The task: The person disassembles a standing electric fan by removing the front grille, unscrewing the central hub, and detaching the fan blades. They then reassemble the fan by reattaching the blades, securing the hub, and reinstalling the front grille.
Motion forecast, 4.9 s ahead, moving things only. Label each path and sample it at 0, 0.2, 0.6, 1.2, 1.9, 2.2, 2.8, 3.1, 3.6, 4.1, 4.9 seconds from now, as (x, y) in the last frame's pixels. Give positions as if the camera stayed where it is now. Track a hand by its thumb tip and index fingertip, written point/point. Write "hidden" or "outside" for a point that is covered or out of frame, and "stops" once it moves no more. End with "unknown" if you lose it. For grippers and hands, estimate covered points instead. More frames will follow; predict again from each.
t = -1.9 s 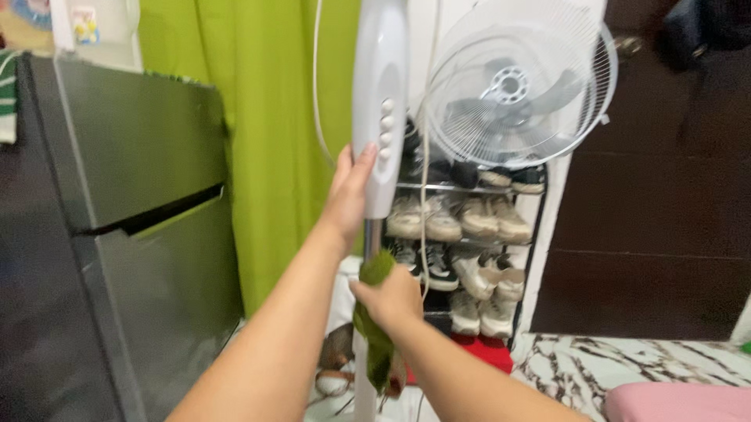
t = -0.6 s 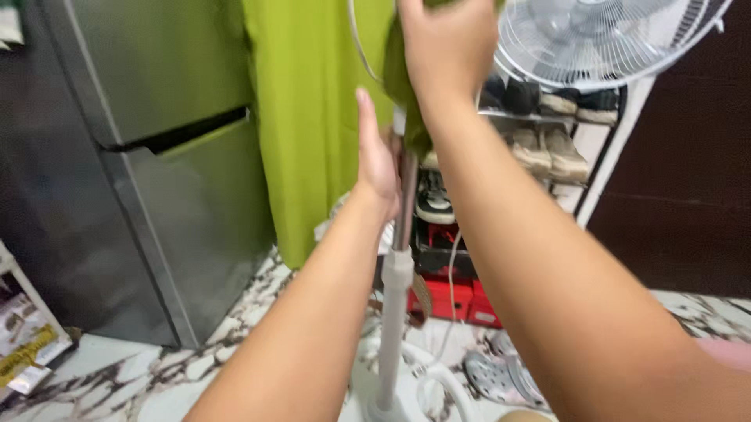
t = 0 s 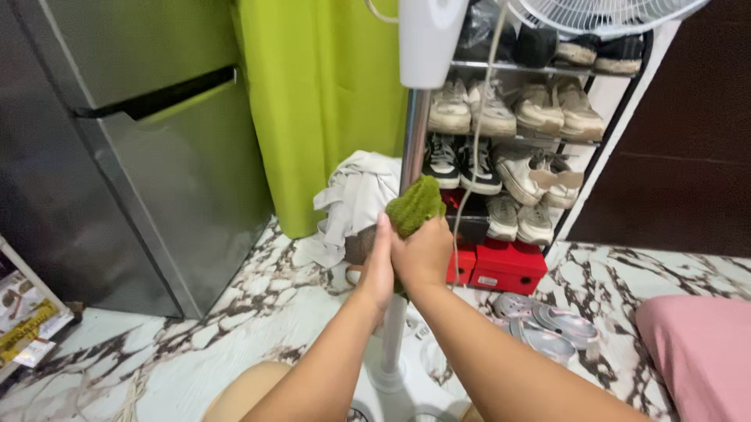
green cleaning cloth: (414, 209) (417, 221) (486, 342) (695, 146) hidden hidden hidden outside outside outside outside
white rear fan grille with clips: (604, 12) (604, 12) (604, 12) (604, 12) (604, 12) (604, 12) (604, 12) (604, 12) (555, 4) outside (496, 110)
left hand: (381, 218)/(410, 226) (381, 230)/(396, 231) (420, 257)/(382, 254) (587, 120)/(566, 148) unknown
right hand: (388, 219)/(416, 208) (387, 237)/(410, 221) (457, 349)/(458, 332) (692, 159)/(610, 138) unknown

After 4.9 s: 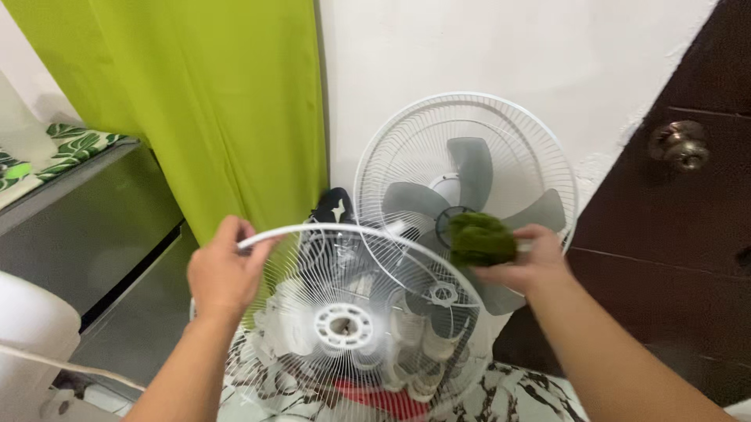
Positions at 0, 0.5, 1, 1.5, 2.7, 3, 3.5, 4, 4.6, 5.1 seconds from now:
green cleaning cloth: (481, 239) (372, 226) (328, 210) stops
white rear fan grille with clips: (343, 325) (329, 346) (320, 328) (327, 329) outside outside outside (125, 404) (148, 326) (136, 316)
left hand: (277, 235)/(251, 243) (297, 244)/(261, 245) (282, 252)/(252, 247) (296, 246)/(266, 242) outside outside outside outside outside outside
right hand: (513, 235)/(500, 242) (386, 222)/(376, 225) (344, 197)/(345, 208) (342, 200)/(340, 212) outside outside unknown

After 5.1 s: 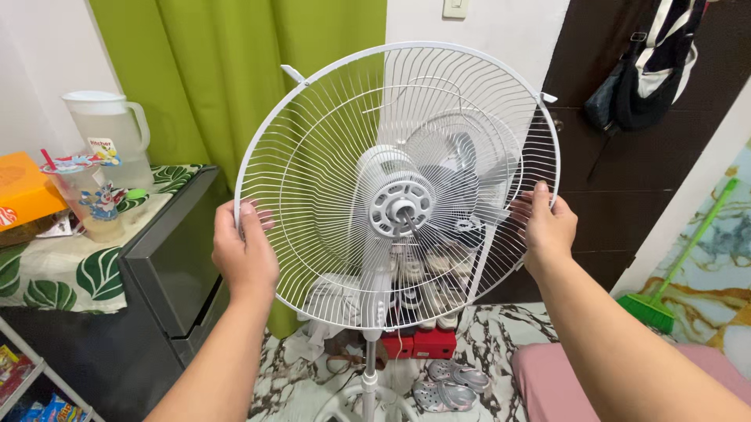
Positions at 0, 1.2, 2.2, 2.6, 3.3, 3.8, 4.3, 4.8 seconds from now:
white rear fan grille with clips: (399, 202) (397, 194) (380, 203) stops
left hand: (246, 205)/(254, 204) (250, 210)/(263, 209) (281, 241)/(203, 245) (368, 258)/(312, 248) (593, 281)/(562, 261) (543, 229)/(515, 231) (481, 218)/(472, 227) (474, 222)/(467, 232)
right hand: (540, 183)/(523, 196) (537, 157)/(522, 170) (534, 193)/(554, 185) (555, 225)/(569, 214) (615, 251)/(607, 244) (554, 209)/(545, 210) (478, 214)/(473, 219) (462, 248)/(455, 244)

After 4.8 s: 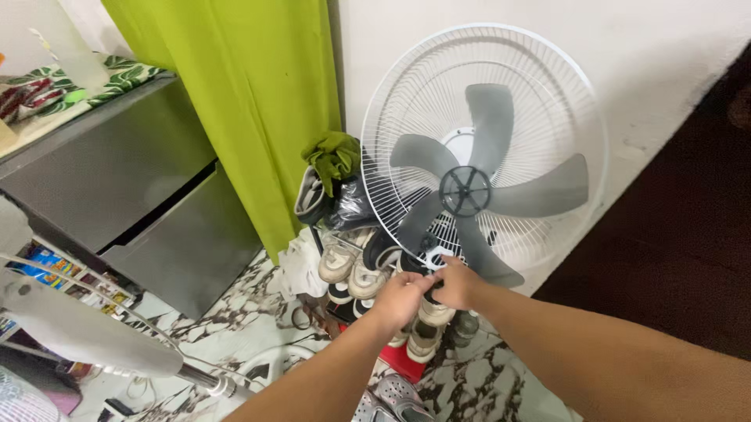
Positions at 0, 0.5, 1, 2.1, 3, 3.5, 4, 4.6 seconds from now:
white plastic lock nut: (438, 257) (439, 273) (434, 311) outside outside outside outside outside
left hand: (430, 279)/(424, 285) (431, 282)/(418, 273) (413, 291)/(427, 282) outside/(11, 284) outside outside/(18, 297) outside outside
right hand: (436, 295)/(434, 281) (436, 287)/(441, 277) (450, 307)/(442, 290) outside outside outside outside outside

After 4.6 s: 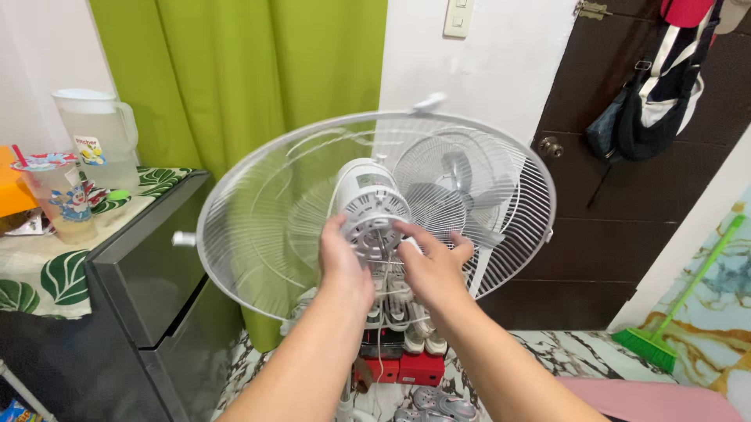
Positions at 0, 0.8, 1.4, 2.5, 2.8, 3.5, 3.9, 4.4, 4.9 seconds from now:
white rear fan grille with clips: (375, 225) (369, 208) (370, 207) (367, 198) stops
white plastic lock nut: (411, 245) hidden hidden (384, 226) (393, 227) (394, 228) (388, 229) (380, 231) (376, 214)
left hand: (336, 212)/(356, 211) (351, 260)/(304, 212) (357, 256)/(306, 209) (368, 250)/(372, 182) (369, 246)/(379, 181) (371, 247)/(376, 180) (371, 247)/(375, 179) (357, 242)/(375, 180) (367, 243)/(374, 179)
right hand: (407, 249)/(399, 226) (395, 221)/(387, 230) (391, 218)/(389, 226) (375, 231)/(390, 201) (379, 230)/(382, 224) (382, 234)/(380, 224) (400, 206)/(394, 218) (360, 243)/(389, 212) (373, 232)/(373, 200)

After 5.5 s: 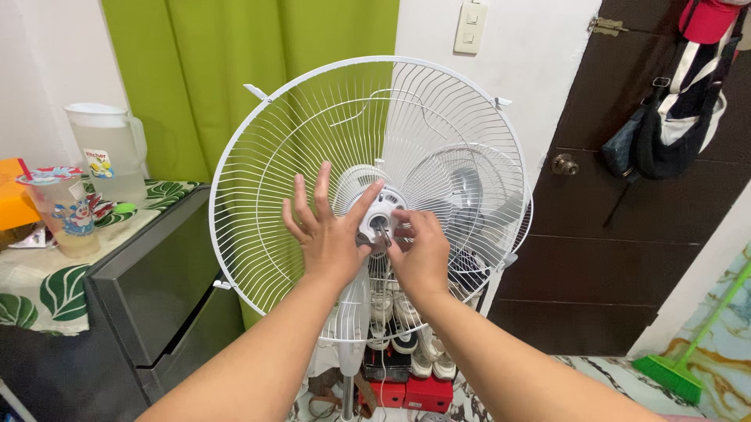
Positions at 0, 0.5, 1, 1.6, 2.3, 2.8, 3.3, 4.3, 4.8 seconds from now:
left hand: (370, 253)/(378, 186) (373, 254)/(380, 188) (369, 255)/(380, 189) (372, 256)/(380, 190) (372, 258)/(379, 191) (368, 254)/(378, 190) (366, 256)/(364, 208) (371, 260)/(367, 223) (371, 232)/(395, 223)
right hand: (387, 239)/(394, 214) (390, 241)/(398, 234) (391, 246)/(386, 210) (397, 267)/(411, 220) (390, 275)/(400, 222) (385, 274)/(390, 212) (399, 244)/(382, 209) (406, 236)/(397, 213) (406, 251)/(406, 234)

